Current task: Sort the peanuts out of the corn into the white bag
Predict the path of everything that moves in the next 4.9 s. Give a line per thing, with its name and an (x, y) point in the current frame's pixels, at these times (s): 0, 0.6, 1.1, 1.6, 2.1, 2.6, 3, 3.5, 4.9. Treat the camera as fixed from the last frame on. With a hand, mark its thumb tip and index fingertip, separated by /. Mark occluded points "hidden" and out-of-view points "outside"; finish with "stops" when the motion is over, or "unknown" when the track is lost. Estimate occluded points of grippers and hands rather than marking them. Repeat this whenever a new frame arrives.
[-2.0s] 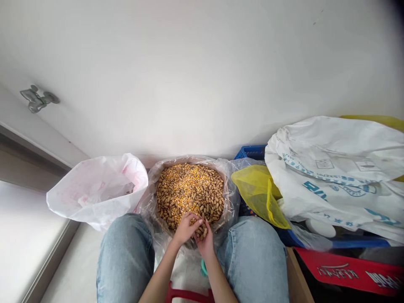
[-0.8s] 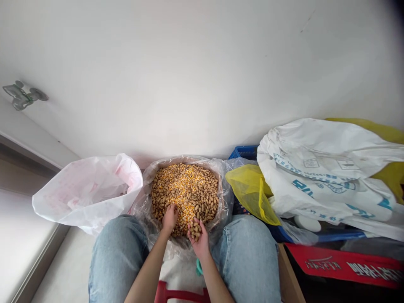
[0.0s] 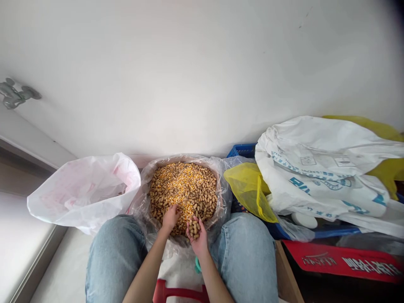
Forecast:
left hand: (180, 212)/(179, 208) (191, 214)/(191, 215) (182, 212)/(182, 208) (190, 213)/(190, 216) (179, 228)/(178, 229) (194, 227)/(194, 228) (184, 230)/(182, 232) (183, 231)/(182, 230) (192, 221)/(192, 221)

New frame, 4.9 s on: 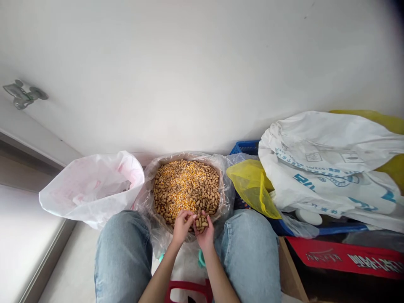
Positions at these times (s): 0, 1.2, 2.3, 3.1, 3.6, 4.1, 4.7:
left hand: (195, 217)/(195, 217) (167, 222)/(173, 220) (172, 219)/(177, 216) (176, 219)/(179, 217) stops
right hand: (206, 217)/(205, 213) (174, 186)/(169, 183) (189, 224)/(189, 224) (186, 220)/(186, 221) (203, 216)/(202, 215) (199, 212)/(198, 212) (189, 218)/(189, 219)

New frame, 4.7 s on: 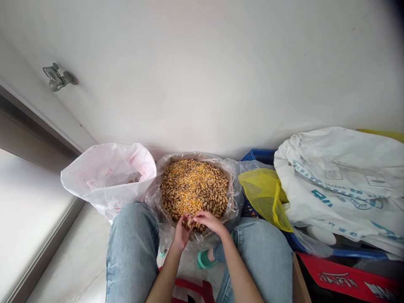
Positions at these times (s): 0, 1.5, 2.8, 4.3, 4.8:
right hand: (198, 217)/(196, 219) (197, 219)/(196, 223) (208, 207)/(209, 204) (211, 209)/(210, 206) (210, 209)/(210, 208)

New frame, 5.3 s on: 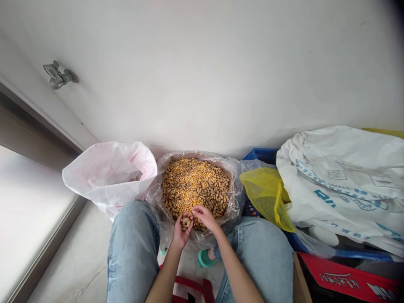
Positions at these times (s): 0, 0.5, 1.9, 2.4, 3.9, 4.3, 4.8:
handful of peanuts: (186, 223) (186, 224) (128, 168) hidden hidden hidden hidden
left hand: (183, 215)/(185, 214) (183, 216)/(186, 215) (124, 169)/(132, 164) (183, 202)/(184, 202) (185, 215)/(188, 215) stops
right hand: (196, 211)/(194, 211) (204, 211)/(205, 209) (200, 206)/(197, 205) (211, 210)/(211, 202) (206, 213)/(207, 208) (196, 214)/(195, 213) (207, 209)/(208, 210)

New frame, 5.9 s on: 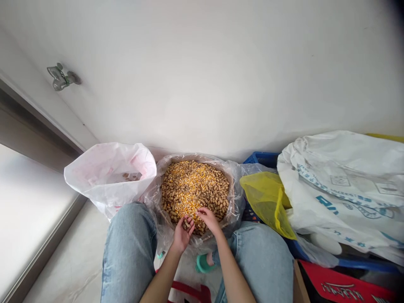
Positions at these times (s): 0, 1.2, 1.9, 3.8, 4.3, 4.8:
handful of peanuts: (187, 225) (186, 226) (187, 224) (123, 170) hidden hidden
left hand: (185, 218)/(186, 216) (185, 218)/(186, 218) (184, 217)/(186, 217) (120, 166)/(131, 167) (187, 213)/(190, 213) (181, 217)/(184, 216)
right hand: (198, 212)/(197, 212) (193, 217)/(190, 217) (197, 209)/(196, 209) (201, 221)/(199, 219) (200, 230)/(198, 228) (196, 228)/(196, 229)

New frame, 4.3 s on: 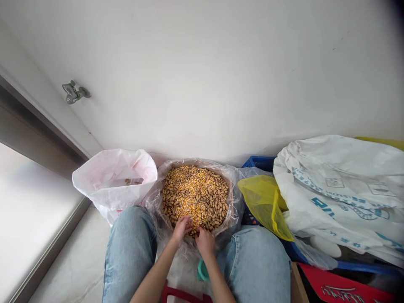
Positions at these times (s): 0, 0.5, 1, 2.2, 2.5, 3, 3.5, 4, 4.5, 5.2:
left hand: (187, 217)/(189, 217) (181, 221)/(184, 220) stops
right hand: (200, 234)/(198, 232) (196, 232)/(196, 233) (208, 223)/(207, 224) (205, 225)/(203, 227) (196, 223)/(195, 224) (207, 229)/(204, 230) (201, 223)/(201, 223) (201, 228)/(201, 229) (199, 226)/(198, 226) (202, 232)/(202, 234)

